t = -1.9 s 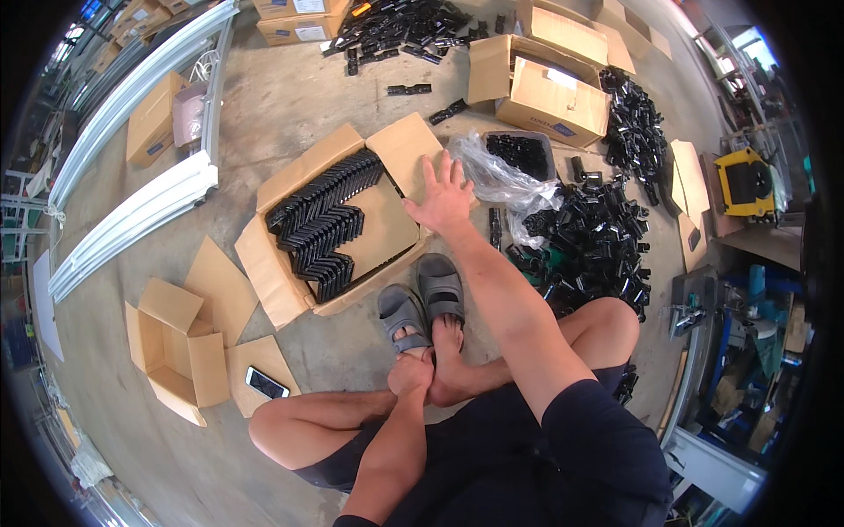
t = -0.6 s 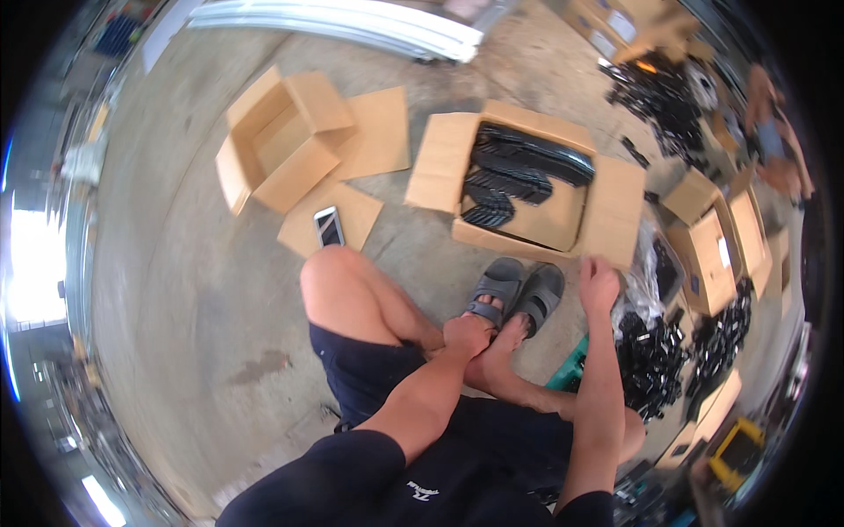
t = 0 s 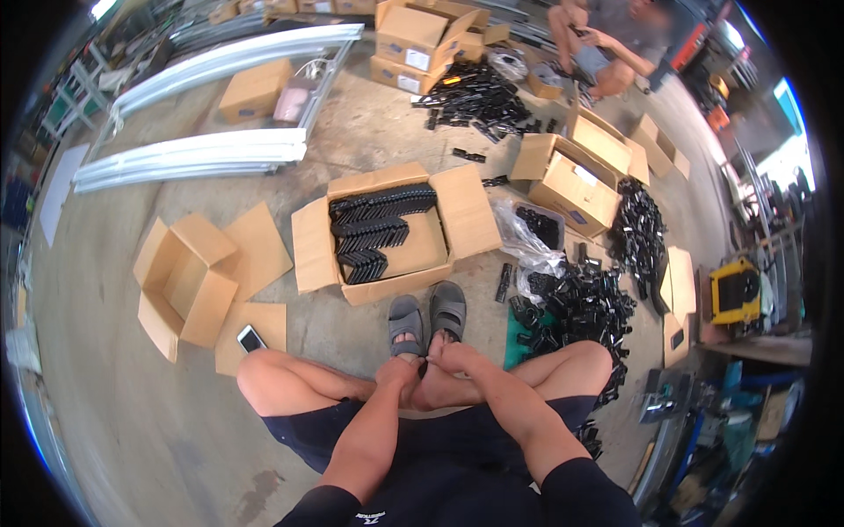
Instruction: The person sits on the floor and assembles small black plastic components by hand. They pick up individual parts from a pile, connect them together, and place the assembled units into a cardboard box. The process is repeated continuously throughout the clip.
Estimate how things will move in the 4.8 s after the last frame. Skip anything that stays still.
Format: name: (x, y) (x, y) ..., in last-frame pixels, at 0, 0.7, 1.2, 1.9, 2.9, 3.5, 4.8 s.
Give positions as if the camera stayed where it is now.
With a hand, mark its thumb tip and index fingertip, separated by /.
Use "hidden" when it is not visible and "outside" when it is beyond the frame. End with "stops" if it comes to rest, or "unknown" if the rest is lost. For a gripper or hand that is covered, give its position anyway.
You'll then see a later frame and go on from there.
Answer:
black angled bracket: hidden hidden hidden hidden hidden (391, 226) (443, 224)
black angled bracket: hidden hidden hidden hidden hidden (406, 212) (496, 220)
left hand: (420, 359)/(401, 366) (403, 369)/(387, 371) (407, 364)/(393, 367) (367, 232)/(356, 216) (380, 229)/(371, 215) (390, 214)/(373, 223) (455, 223)/(464, 227)
right hand: (427, 359)/(446, 347) (419, 358)/(438, 331) (427, 359)/(441, 337) (395, 336)/(406, 330) (380, 258)/(386, 258) (409, 223)/(409, 215) (486, 243)/(495, 230)

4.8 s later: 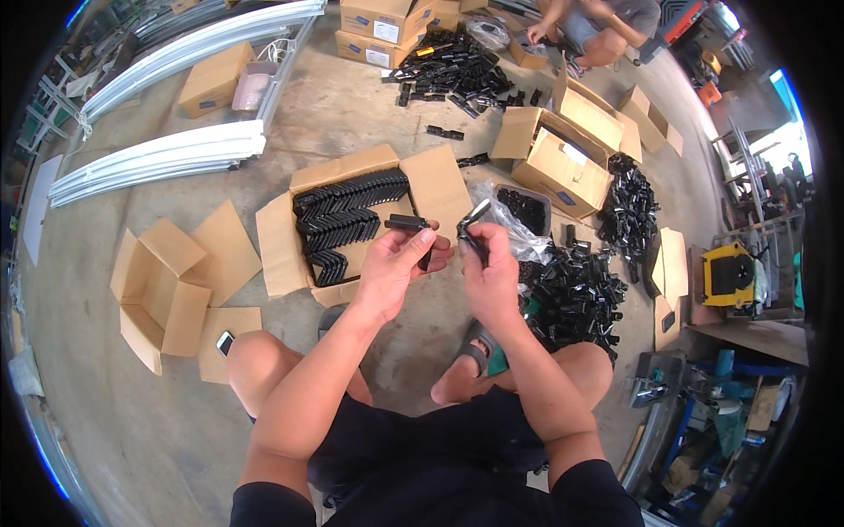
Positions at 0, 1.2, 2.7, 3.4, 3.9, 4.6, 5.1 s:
black angled bracket: (411, 229) (440, 226) (462, 255) (472, 241) (464, 233) (467, 253) (473, 255)
black angled bracket: (473, 221) (485, 247) (480, 229) (507, 235) (501, 234) (486, 231) (481, 229)
left hand: (425, 230)/(436, 230) (460, 259)/(462, 228) (472, 266)/(468, 230) (476, 252)/(472, 220) (469, 243)/(472, 216) (462, 268)/(465, 241) (467, 271)/(470, 243)
right hand: (463, 248)/(472, 232) (472, 260)/(475, 228) (479, 263)/(478, 244) (493, 250)/(482, 229) (482, 250)/(479, 227) (480, 270)/(500, 219) (485, 269)/(498, 227)

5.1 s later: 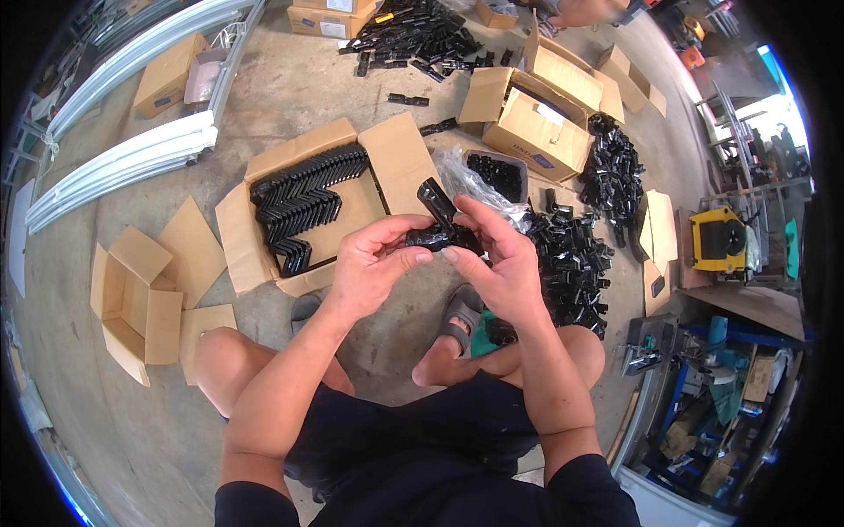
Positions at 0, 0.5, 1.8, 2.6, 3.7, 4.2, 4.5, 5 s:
black angled bracket: (433, 237) (408, 190) (344, 182) (329, 158) (342, 167) (382, 200) (420, 211) (416, 216)
black angled bracket: (439, 207) (451, 220) (383, 195) (377, 151) (408, 179) (407, 186) (444, 214) (432, 226)
left hand: (427, 256)/(428, 223) (410, 232)/(413, 208) (353, 210)/(347, 194) (343, 183)/(342, 163) (370, 216)/(356, 178) (386, 221)/(374, 188) (401, 224)/(404, 195) (392, 220)/(414, 213)
right hand: (447, 253)/(460, 202) (502, 201)/(496, 183) (492, 183)/(496, 183) (469, 192)/(469, 176) (406, 191)/(401, 183) (404, 202)/(406, 191) (423, 216)/(428, 195) (419, 230)/(423, 209)

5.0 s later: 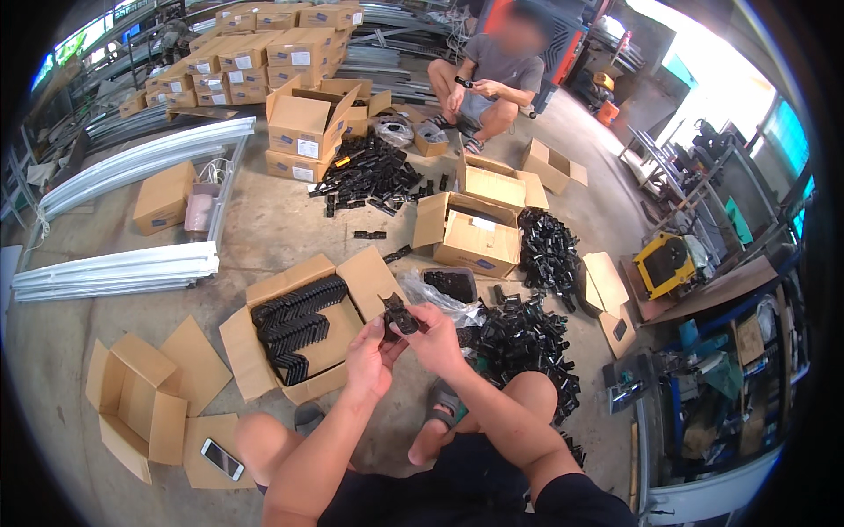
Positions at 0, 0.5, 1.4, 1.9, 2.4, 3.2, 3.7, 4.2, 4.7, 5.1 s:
black angled bracket: (393, 316) (397, 313) (397, 308) (396, 308) (365, 302) (346, 303) (343, 292) (356, 294) (344, 289) (345, 287)
black angled bracket: (405, 321) (419, 318) (428, 315) (430, 318) (389, 296) (371, 304) (365, 286) (377, 285) stops
left hand: (378, 321)/(391, 315) (384, 318)/(394, 310) (396, 323)/(405, 313) (396, 325)/(405, 315) (364, 314)/(372, 308) (345, 314)/(348, 310) (342, 303)/(346, 296) (354, 305)/(359, 297) (353, 304)/(353, 291) (356, 302)/(354, 290)
right hand: (397, 326)/(397, 311) (410, 321)/(412, 304) (422, 321)/(423, 306) (422, 323)/(421, 308) (445, 293)/(443, 277) (455, 342)/(461, 345) (445, 315)/(447, 315) (404, 296)/(400, 287) (376, 292)/(373, 288) (376, 291)/(374, 291)

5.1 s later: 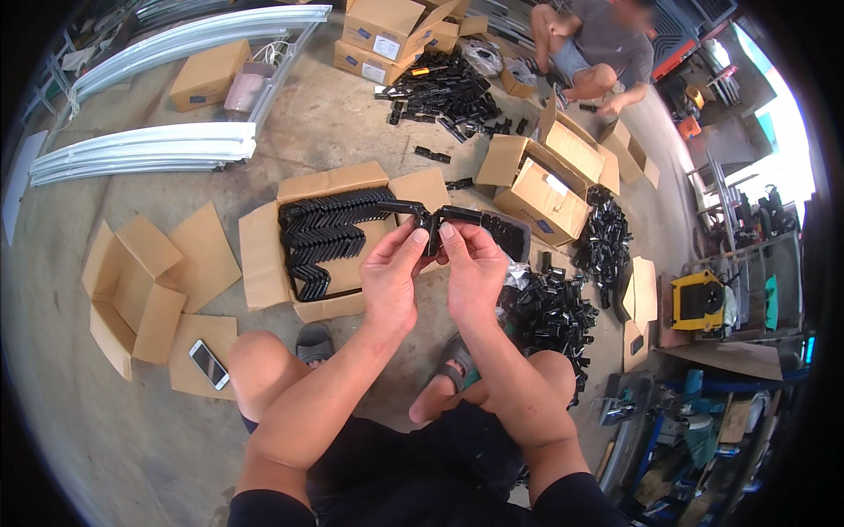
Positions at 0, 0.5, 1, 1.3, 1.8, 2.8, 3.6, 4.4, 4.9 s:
black angled bracket: (410, 212) (409, 209) (407, 210) (409, 209) (417, 210) (418, 209) (417, 208) (408, 210) (385, 200)
black angled bracket: (454, 215) (455, 214) (453, 215) (455, 216) (463, 216) (462, 215) (462, 214) (450, 219) (420, 201)
left hand: (419, 234)/(419, 218) (421, 232)/(418, 214) (418, 234)/(415, 216) (424, 234)/(418, 215) (429, 234)/(424, 215) (431, 236)/(425, 215) (430, 235)/(424, 215) (414, 233)/(411, 216) (387, 220)/(389, 206)
right hand: (447, 228)/(444, 226) (450, 228)/(445, 223) (446, 227)/(440, 227) (453, 228)/(448, 229) (457, 227)/(451, 227) (455, 226)/(450, 227) (453, 228)/(449, 224) (444, 228)/(442, 227) (625, 210)/(582, 176)

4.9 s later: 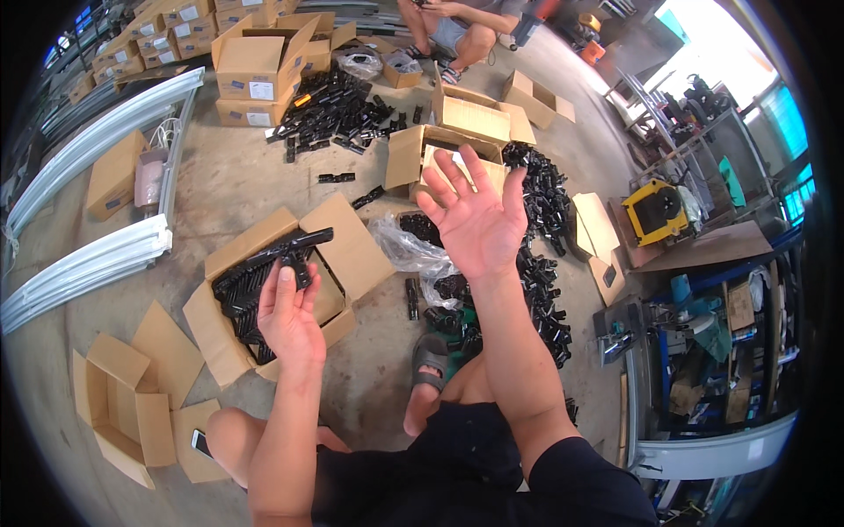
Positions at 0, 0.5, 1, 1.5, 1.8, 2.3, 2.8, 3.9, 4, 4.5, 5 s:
black angled bracket: (280, 253) (323, 248) (321, 261) (292, 273) (296, 276) (296, 277) (300, 277) (316, 276) (320, 276) (329, 274) (344, 275)
black angled bracket: (311, 241) (373, 253) (372, 261) (327, 266) (332, 268) (333, 274) (336, 273) (365, 275) (368, 279) (379, 269) (385, 277)
left hand: (287, 272)/(286, 256) (339, 277)/(330, 253) (337, 274)/(338, 257) (300, 275)/(302, 268) (302, 279)/(301, 269) (304, 281)/(302, 266) (308, 278)/(306, 266) (341, 286)/(335, 265) (344, 287)/(337, 265) (359, 295)/(350, 271) (372, 296)/(370, 275)
right hand: (518, 169)/(459, 152) (366, 269)/(357, 237) (364, 278)/(356, 248) (424, 204)/(414, 203) (420, 207)/(414, 209) (427, 210)/(428, 205) (436, 202)/(429, 203) (384, 266)/(380, 252) (381, 274)/(377, 260) (382, 281)/(376, 261) (398, 286)/(393, 266)

